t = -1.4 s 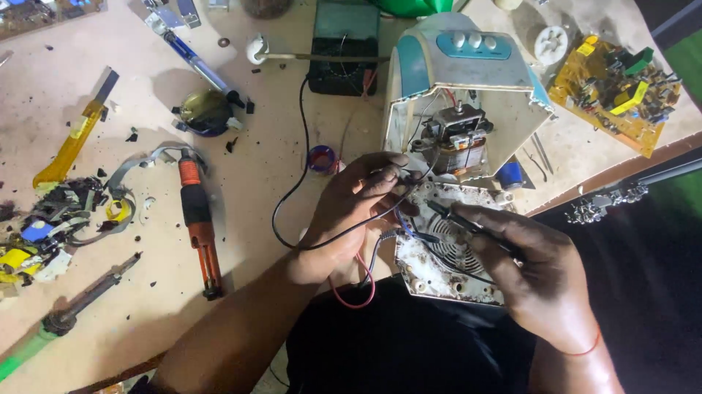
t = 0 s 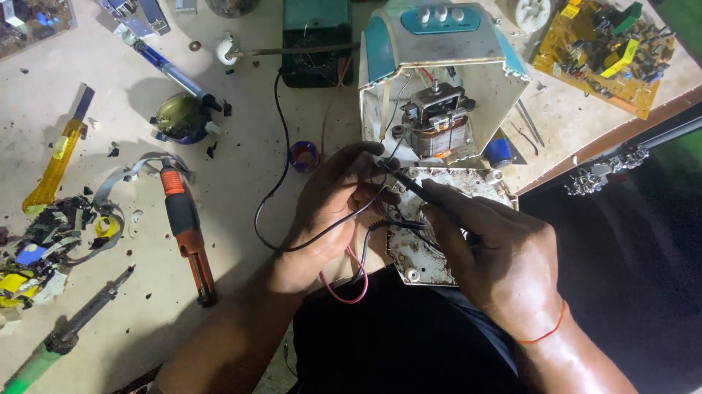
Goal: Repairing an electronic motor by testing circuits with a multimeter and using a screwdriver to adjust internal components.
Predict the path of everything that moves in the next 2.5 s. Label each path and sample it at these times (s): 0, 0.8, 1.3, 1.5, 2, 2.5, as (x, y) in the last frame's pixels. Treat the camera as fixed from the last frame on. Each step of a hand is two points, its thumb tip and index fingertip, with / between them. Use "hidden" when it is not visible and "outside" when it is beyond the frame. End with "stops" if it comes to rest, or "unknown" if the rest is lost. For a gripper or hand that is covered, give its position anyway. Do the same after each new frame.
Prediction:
left hand: (365, 160)/(380, 152) (369, 160)/(384, 151) (375, 160)/(389, 151) (376, 163)/(391, 148) (376, 160)/(393, 154) (373, 163)/(397, 163)

